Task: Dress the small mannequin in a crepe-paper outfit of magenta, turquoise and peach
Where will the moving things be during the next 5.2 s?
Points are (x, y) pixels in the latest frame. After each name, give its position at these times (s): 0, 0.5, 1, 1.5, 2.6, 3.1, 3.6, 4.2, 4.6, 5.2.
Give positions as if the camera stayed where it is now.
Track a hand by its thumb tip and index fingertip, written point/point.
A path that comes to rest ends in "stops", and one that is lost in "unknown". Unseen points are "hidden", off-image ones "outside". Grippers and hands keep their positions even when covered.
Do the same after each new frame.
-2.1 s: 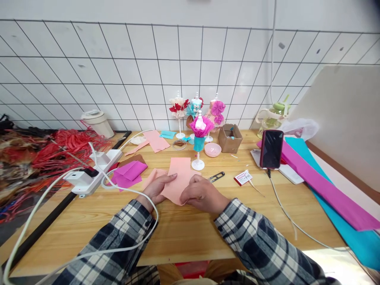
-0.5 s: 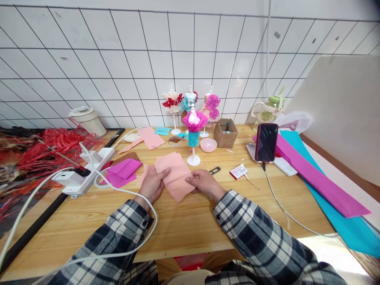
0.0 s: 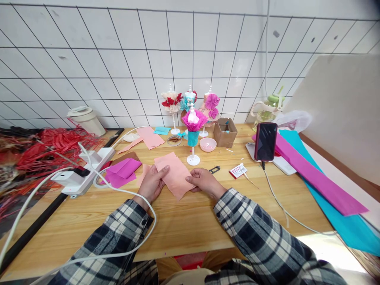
peach crepe paper sheets: (175, 175) (172, 178) (173, 177) (174, 177) (171, 176) (173, 177) (176, 179) (180, 182) (182, 184) (177, 186)
small black thread snips: (214, 169) (214, 169) (214, 169) (214, 169) (214, 169) (209, 173) (202, 172) (201, 167) (204, 167) (198, 168)
left hand: (169, 167)/(169, 159) (164, 164)/(167, 160) (172, 170)/(170, 158) (169, 167)/(168, 159) (168, 166)/(165, 157) (171, 169)/(169, 157) (174, 174)/(174, 159) (180, 180)/(180, 162) (180, 182)/(187, 172) (179, 177)/(181, 168)
right hand: (185, 179)/(188, 179) (185, 189)/(184, 182) (185, 187)/(182, 179) (187, 185)/(187, 181) (187, 196)/(182, 185) (215, 177)/(211, 170) (201, 168)/(202, 175) (196, 168)/(195, 175) (193, 176)/(197, 174) (198, 166)/(197, 177)

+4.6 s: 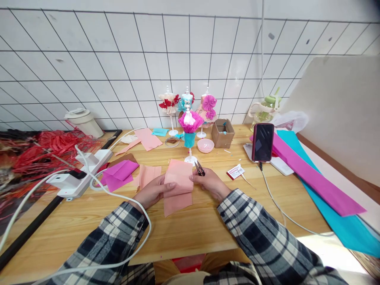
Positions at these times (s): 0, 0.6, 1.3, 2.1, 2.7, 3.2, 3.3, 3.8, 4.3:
small black thread snips: (199, 169) (194, 170) (194, 179) (193, 178) (192, 178) stops
left hand: (176, 184)/(183, 173) (175, 179)/(178, 170) (178, 183)/(181, 173) (178, 183)/(177, 172) (180, 184)/(180, 172) (180, 183)/(179, 170) (180, 183)/(178, 170) (180, 184)/(178, 172) (178, 184)/(176, 169)
right hand: (189, 177)/(194, 176) (194, 167)/(194, 179) (194, 170)/(198, 186) (195, 171)/(197, 182) (193, 172)/(195, 184) stops

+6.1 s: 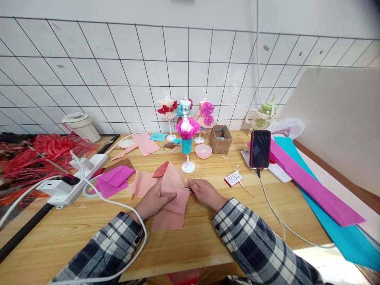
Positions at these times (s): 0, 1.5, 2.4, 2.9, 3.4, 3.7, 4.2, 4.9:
small black thread snips: (187, 187) (187, 187) (189, 187) (191, 184) (180, 173) (180, 173) (181, 179) (185, 177)
left hand: (178, 193)/(175, 176) (180, 195)/(178, 176) (175, 193)/(172, 173) (174, 193)/(172, 174) (172, 187)/(167, 173) (172, 187)/(167, 172) (172, 186)/(163, 169) (168, 186)/(161, 168)
right hand: (189, 180)/(192, 193) (187, 180)/(188, 193) (194, 178)/(193, 193) (192, 177)/(193, 192) (183, 167)/(180, 182) (183, 168)/(181, 182) (185, 171)/(181, 187) (192, 172)/(185, 181)

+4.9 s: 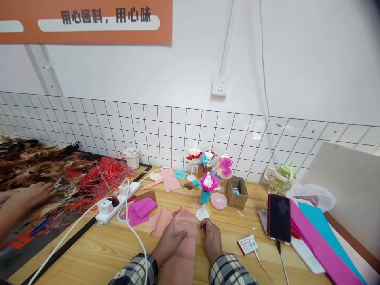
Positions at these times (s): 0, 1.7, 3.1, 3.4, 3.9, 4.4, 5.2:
peach crepe paper sheets: (184, 241) (191, 225) (194, 227) (195, 229) stops
small black thread snips: (201, 226) (207, 218) (200, 225) stops
left hand: (186, 231)/(183, 210) (191, 224)/(192, 212) (195, 234)/(196, 217) (196, 236)/(198, 218) (195, 236)/(197, 229) (192, 221)/(195, 223) (194, 224)/(191, 206)
right hand: (209, 222)/(200, 230) (210, 214)/(209, 229) (203, 219)/(204, 230) (203, 219)/(203, 230) (203, 219)/(202, 230) (204, 218)/(200, 229) (203, 218)/(199, 231)

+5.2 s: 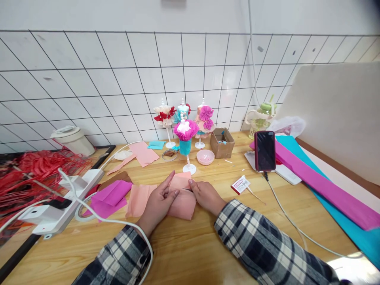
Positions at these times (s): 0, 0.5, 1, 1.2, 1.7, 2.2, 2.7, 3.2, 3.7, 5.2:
left hand: (180, 190)/(173, 173) (180, 189)/(175, 173) (179, 189)/(170, 171) (180, 189)/(170, 171) (178, 188)/(169, 170) (181, 191)/(169, 170) (184, 194)/(170, 171) (183, 195)/(169, 171) (185, 197)/(174, 172) (185, 198)/(177, 174)
right hand: (190, 180)/(189, 194) (191, 179)/(189, 193) (190, 180)/(191, 191) (190, 180)/(191, 190) (190, 181)/(192, 191) (190, 181)/(192, 192) (188, 184)/(192, 194) (187, 185)/(191, 194) (186, 186)/(191, 195) (186, 188)/(191, 195)

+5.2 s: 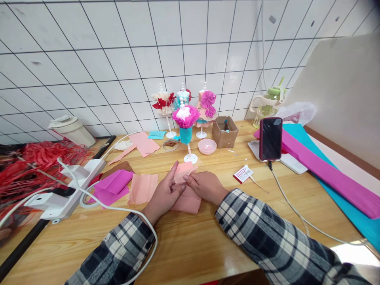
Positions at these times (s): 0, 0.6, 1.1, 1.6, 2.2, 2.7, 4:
peach crepe paper sheets: (187, 191) (187, 193) (187, 195) (188, 197) (182, 198) (183, 201) (179, 200)
small black thread snips: (183, 183) (183, 183) (181, 184) (181, 184) (202, 179) hidden (216, 171)
left hand: (185, 186)/(178, 164) (186, 188)/(179, 163) (187, 187)/(178, 163) (189, 188)/(178, 164) (176, 180)/(169, 161) (176, 198)/(183, 172) (178, 181)/(163, 158)
right hand: (186, 177)/(191, 184) (185, 177)/(191, 184) (183, 180)/(189, 187) (184, 180)/(189, 186) (204, 170)/(208, 173) (190, 170)/(195, 167) (186, 177)/(183, 163)

